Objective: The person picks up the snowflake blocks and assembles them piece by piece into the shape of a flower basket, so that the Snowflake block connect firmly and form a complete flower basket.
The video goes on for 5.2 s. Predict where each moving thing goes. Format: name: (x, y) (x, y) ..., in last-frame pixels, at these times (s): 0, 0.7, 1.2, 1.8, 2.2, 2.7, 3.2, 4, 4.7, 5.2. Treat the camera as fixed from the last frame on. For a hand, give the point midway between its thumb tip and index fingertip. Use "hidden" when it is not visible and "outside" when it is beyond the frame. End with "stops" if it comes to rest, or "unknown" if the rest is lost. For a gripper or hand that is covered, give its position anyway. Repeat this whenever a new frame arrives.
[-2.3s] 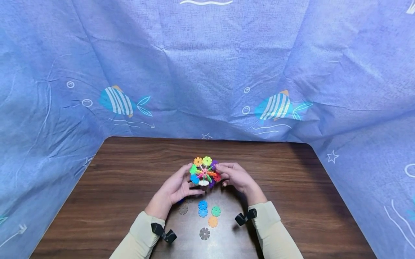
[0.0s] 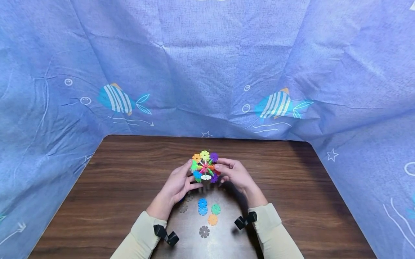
multicolored snowflake block basket: (205, 167) (205, 167) (206, 168) (207, 171) (206, 167) (195, 159) (191, 157) (193, 160) (198, 162) (197, 162)
green snowflake block: (216, 209) (216, 209) (216, 209) (216, 209) (216, 209) (216, 209) (215, 208) (217, 172) (212, 156) (210, 155)
red snowflake block: (217, 173) hidden hidden hidden hidden (199, 177) stops
joined white, green and brown snowflake blocks: (206, 177) (206, 177) (206, 180) (212, 181) (211, 177) (202, 166) (199, 162) (201, 166) (205, 169) (204, 167)
left hand: (195, 161) (194, 162) (196, 163) (200, 166) (197, 162) (187, 156) (182, 155) (185, 156) (189, 158) (188, 157)
right hand: (214, 165) (212, 165) (213, 164) (214, 167) (216, 160) (219, 191) (216, 209) (219, 175) (213, 154) (210, 155)

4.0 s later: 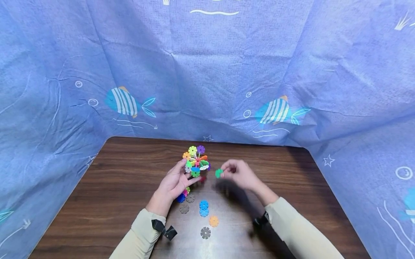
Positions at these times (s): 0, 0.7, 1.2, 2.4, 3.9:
green snowflake block: (219, 173) (214, 158) (212, 157) (203, 152) (202, 152)
red snowflake block: (202, 178) (202, 178) (202, 178) (202, 178) (210, 159)
joined white, green and brown snowflake blocks: (204, 167) (207, 171) (207, 169) (214, 184) (214, 184)
right hand: (221, 177) (215, 156) (213, 157) (213, 163) (212, 160)

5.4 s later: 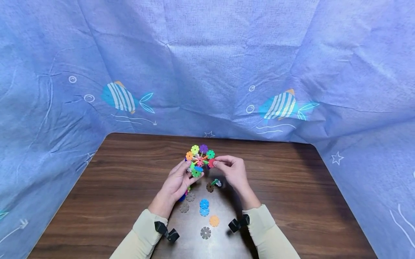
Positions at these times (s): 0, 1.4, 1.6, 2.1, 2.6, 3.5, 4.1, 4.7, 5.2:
green snowflake block: (211, 154) (210, 158) (209, 159) (202, 150) (202, 150) (206, 153) (209, 154) stops
red snowflake block: (212, 163) (214, 165) (213, 166) (206, 156) (207, 157) (211, 160) (214, 161) stops
joined white, green and brown snowflake blocks: (215, 183) (215, 183) (215, 183) (215, 183) (212, 184) (219, 173) (218, 173) stops
right hand: (214, 162) (215, 163) (214, 163) (218, 172) (216, 185) (222, 174) (219, 174) (218, 172) (215, 169)

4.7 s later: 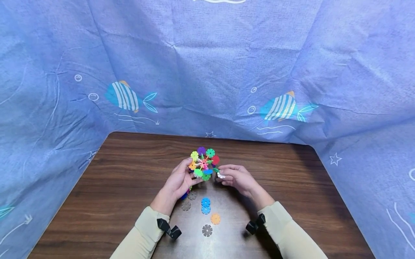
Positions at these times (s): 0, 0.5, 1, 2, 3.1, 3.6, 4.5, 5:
multicolored snowflake block basket: (204, 165) (206, 165) (208, 165) (210, 163) (230, 165) (231, 166) (230, 170) (230, 170)
green snowflake block: (211, 153) (212, 154) (214, 154) (210, 149) (228, 153) stops
red snowflake block: (216, 160) (218, 161) (219, 161) (218, 153) (236, 156) stops
joined white, green and brown snowflake blocks: (219, 173) (217, 172) (216, 172) (221, 162) (237, 163) stops
left hand: (195, 158) (196, 159) (198, 160) (202, 162) (214, 161) (218, 162) (183, 184) (186, 193)
right hand: (219, 171) (217, 168) (216, 168) (224, 162) (240, 161) (240, 163) (234, 188) (222, 214)

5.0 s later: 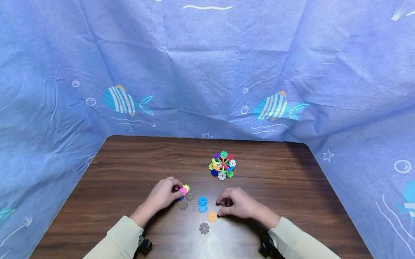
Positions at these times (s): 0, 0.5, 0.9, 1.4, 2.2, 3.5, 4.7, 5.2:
dark blue snowflake block: (181, 196) (180, 196) (180, 195) (178, 194) (199, 163) (203, 167) (185, 157) (190, 159)
orange snowflake block: (213, 217) (213, 214) (214, 210) (215, 207) (209, 161) (209, 165) (191, 155) (196, 157)
blue snowflake block: (202, 201) (202, 201) (202, 201) (202, 201) (202, 201) (202, 201) (200, 202) (209, 160)
left hand: (183, 192) (180, 193) (181, 194) (178, 191) (195, 161) (203, 164) (185, 156) (189, 157)
right hand: (217, 211) (215, 212) (215, 212) (218, 209) (211, 160) (211, 160) (199, 203) (211, 159)

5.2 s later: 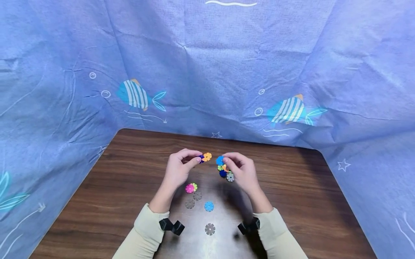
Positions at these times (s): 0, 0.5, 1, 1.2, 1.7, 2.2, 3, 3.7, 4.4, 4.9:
dark blue snowflake block: (202, 158) (206, 162) (207, 165) (207, 167) (205, 174) (196, 173) (195, 170) (201, 171) (204, 172) (205, 174)
orange snowflake block: (207, 157) (212, 161) (212, 164) (213, 165) (212, 168) (202, 168) (199, 163) (204, 166) (207, 169) (208, 171)
blue snowflake block: (220, 160) (221, 159) (220, 161) (220, 162) (217, 165) (208, 163) (204, 158) (209, 161) (213, 162) (215, 163)
light blue snowflake block: (209, 206) (209, 206) (209, 206) (209, 206) (209, 206) (209, 206) (210, 204) (221, 161) stops
left hand: (201, 157) (206, 160) (207, 163) (208, 164) (211, 165) (204, 164) (200, 159) (205, 161) (210, 163) (212, 163)
right hand: (223, 160) (225, 157) (222, 159) (221, 160) (219, 163) (213, 173) (210, 206) (222, 162) stops

